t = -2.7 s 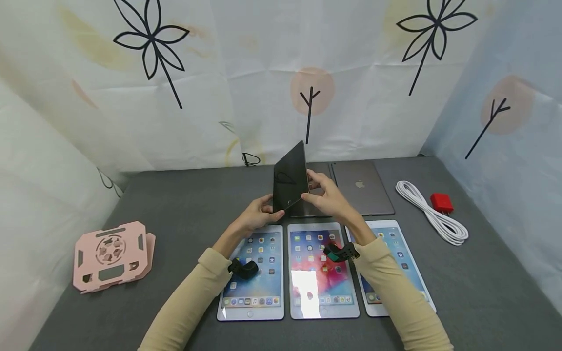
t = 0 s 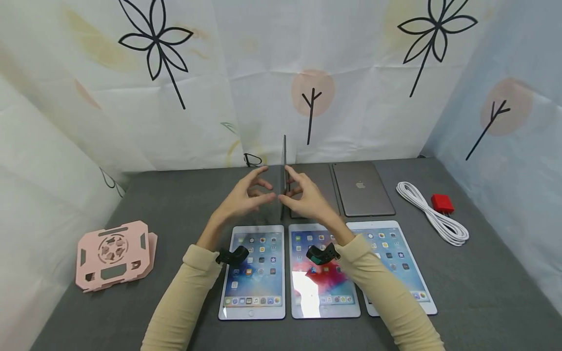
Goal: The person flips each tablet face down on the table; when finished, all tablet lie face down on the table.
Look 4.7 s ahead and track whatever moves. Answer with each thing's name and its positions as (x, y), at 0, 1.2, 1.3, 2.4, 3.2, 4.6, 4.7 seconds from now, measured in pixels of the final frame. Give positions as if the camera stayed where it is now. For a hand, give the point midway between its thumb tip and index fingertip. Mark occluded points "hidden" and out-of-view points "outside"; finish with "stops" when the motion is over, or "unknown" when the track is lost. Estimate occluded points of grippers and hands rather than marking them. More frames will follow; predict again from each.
space gray tablet: (284, 178) (274, 174) (274, 174) (265, 178) (261, 183) (261, 192) (261, 192)
left hand: (270, 182) (266, 180) (266, 180) (247, 182) (239, 194) (242, 209) (241, 209)
right hand: (281, 181) (275, 200) (274, 201) (275, 203) (277, 201) (275, 218) (275, 215)

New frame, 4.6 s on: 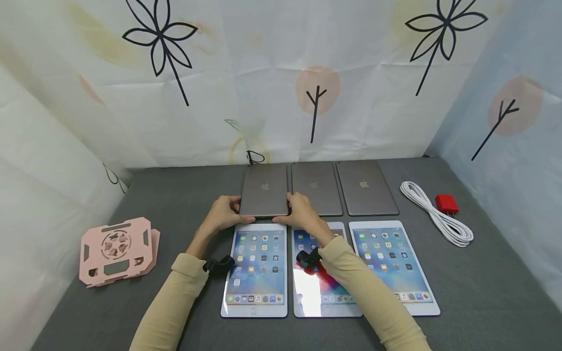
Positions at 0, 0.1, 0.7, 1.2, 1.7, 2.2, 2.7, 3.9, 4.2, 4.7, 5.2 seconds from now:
left hand: (244, 207) (243, 207) (246, 207) (246, 207) (247, 207) (246, 207) (264, 206) (353, 231) (357, 234) stops
right hand: (278, 216) (278, 213) (280, 208) (280, 208) (280, 208) (287, 213) (337, 219) (397, 234) (398, 235) (398, 235) (409, 230)

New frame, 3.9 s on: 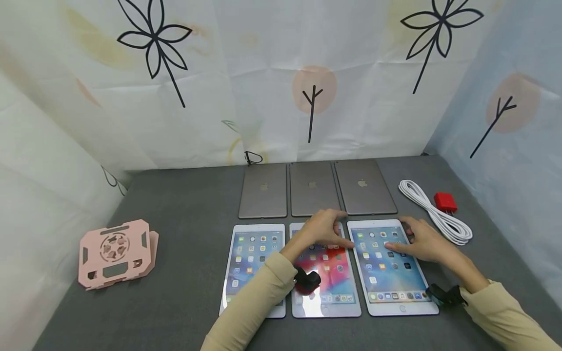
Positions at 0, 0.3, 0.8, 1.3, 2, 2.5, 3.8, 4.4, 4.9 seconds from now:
gold tablet with white front: (392, 265) (392, 265) (392, 264) (397, 262) (406, 260) (403, 259) (387, 259) (377, 260) (378, 263)
left hand: (351, 230) (355, 234) (355, 234) (357, 235) (369, 247) (374, 247) (375, 211) (366, 214) (360, 219)
right hand: (395, 234) (397, 235) (397, 234) (407, 229) (413, 217) (399, 212) (382, 233) (375, 234) (383, 228)

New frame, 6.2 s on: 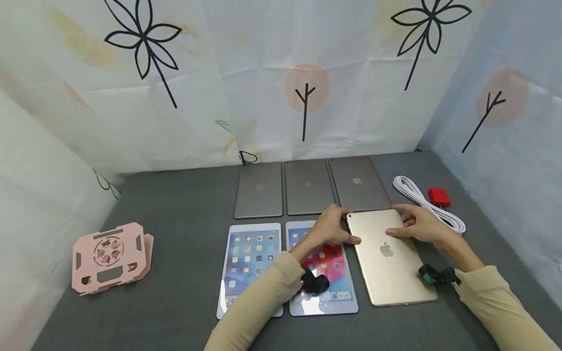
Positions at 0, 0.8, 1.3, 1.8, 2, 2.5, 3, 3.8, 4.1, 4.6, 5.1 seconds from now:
left hand: (356, 228) (357, 229) (357, 230) (355, 230) (347, 229) (314, 229) (293, 234) stops
right hand: (389, 221) (391, 224) (391, 224) (388, 225) (379, 226) (354, 231) (334, 236) (332, 237) (332, 237) (331, 232) (331, 232)

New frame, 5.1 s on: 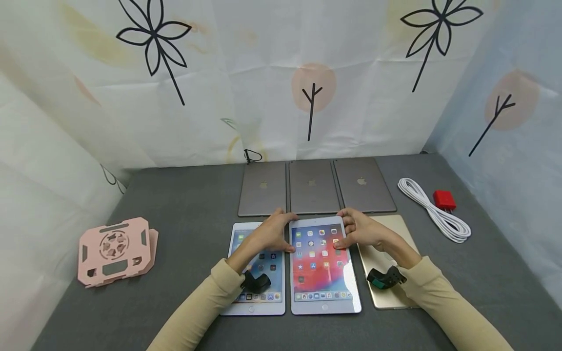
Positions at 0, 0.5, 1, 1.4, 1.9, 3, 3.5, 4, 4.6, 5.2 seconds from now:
gold tablet with white front: (323, 264) (323, 264) (328, 261) (345, 259) (358, 257) (360, 252) (356, 252) (351, 251) (340, 252) (329, 256)
left hand: (297, 235) (297, 235) (303, 232) (319, 231) (333, 233) (346, 229) (339, 208) (342, 203) (331, 204) (315, 211)
right hand: (335, 233) (334, 231) (340, 226) (356, 221) (365, 214) (350, 202) (346, 202) (342, 207) (337, 223) (336, 225)

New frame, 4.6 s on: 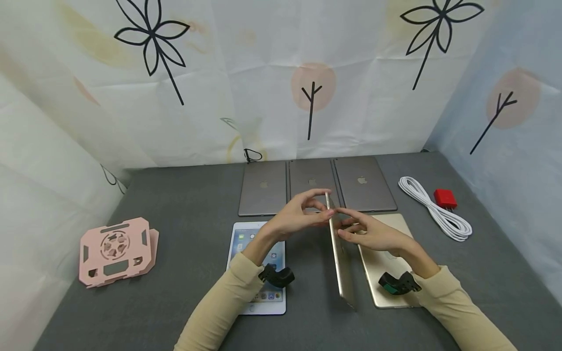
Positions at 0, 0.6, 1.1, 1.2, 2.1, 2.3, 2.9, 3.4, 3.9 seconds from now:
gold tablet with white front: (340, 252) (329, 256) (325, 260) stops
left hand: (331, 203) (315, 211) (303, 219) (302, 221) (302, 228) stops

